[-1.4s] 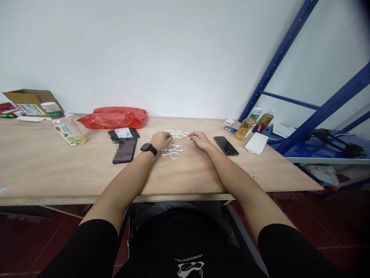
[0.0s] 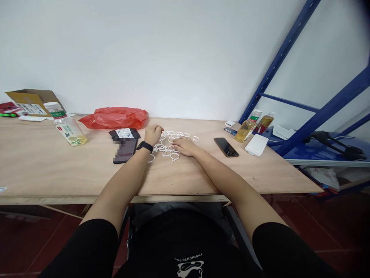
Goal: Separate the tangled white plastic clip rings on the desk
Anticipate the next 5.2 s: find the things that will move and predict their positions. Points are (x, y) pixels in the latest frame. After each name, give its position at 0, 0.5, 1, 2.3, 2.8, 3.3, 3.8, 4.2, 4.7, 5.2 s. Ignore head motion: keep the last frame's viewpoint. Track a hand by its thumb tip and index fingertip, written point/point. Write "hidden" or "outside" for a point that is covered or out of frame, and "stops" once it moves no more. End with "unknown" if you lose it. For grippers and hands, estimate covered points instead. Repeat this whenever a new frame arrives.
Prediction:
white plastic clip ring: (196, 138) (196, 138) (196, 138) (196, 138) (196, 138) (191, 140) (186, 143) hidden hidden hidden
white plastic clip ring: hidden (180, 142) (187, 144) (197, 134) (192, 136) hidden hidden hidden hidden hidden
white plastic clip ring: hidden (173, 143) (162, 140) (162, 133) (167, 133) hidden hidden hidden hidden hidden
left hand: (159, 128)/(164, 131) (171, 144)/(173, 145) (162, 137)/(163, 139) (162, 133)/(164, 132) (161, 133)/(165, 135) (167, 140)/(168, 142) (168, 140)/(169, 141) (168, 141)/(170, 140) (175, 141)/(177, 137) (170, 135)/(172, 131)
right hand: (172, 146)/(170, 145) (183, 141)/(183, 140) (188, 143)/(186, 140) (201, 131)/(198, 130) (193, 135)/(192, 133) (192, 139)/(189, 138) (188, 141)/(183, 137) (192, 139)/(187, 136) (183, 139)/(183, 138) (185, 140)/(180, 137)

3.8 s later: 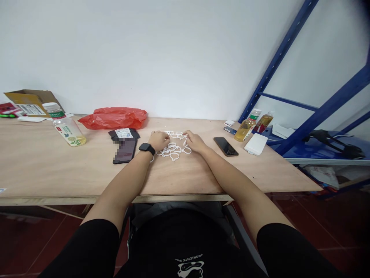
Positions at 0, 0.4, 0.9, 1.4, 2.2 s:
left hand: (168, 140)/(169, 141) (167, 140)/(169, 140) (175, 140)/(177, 136) (169, 134)/(172, 131) (162, 129)/(163, 129)

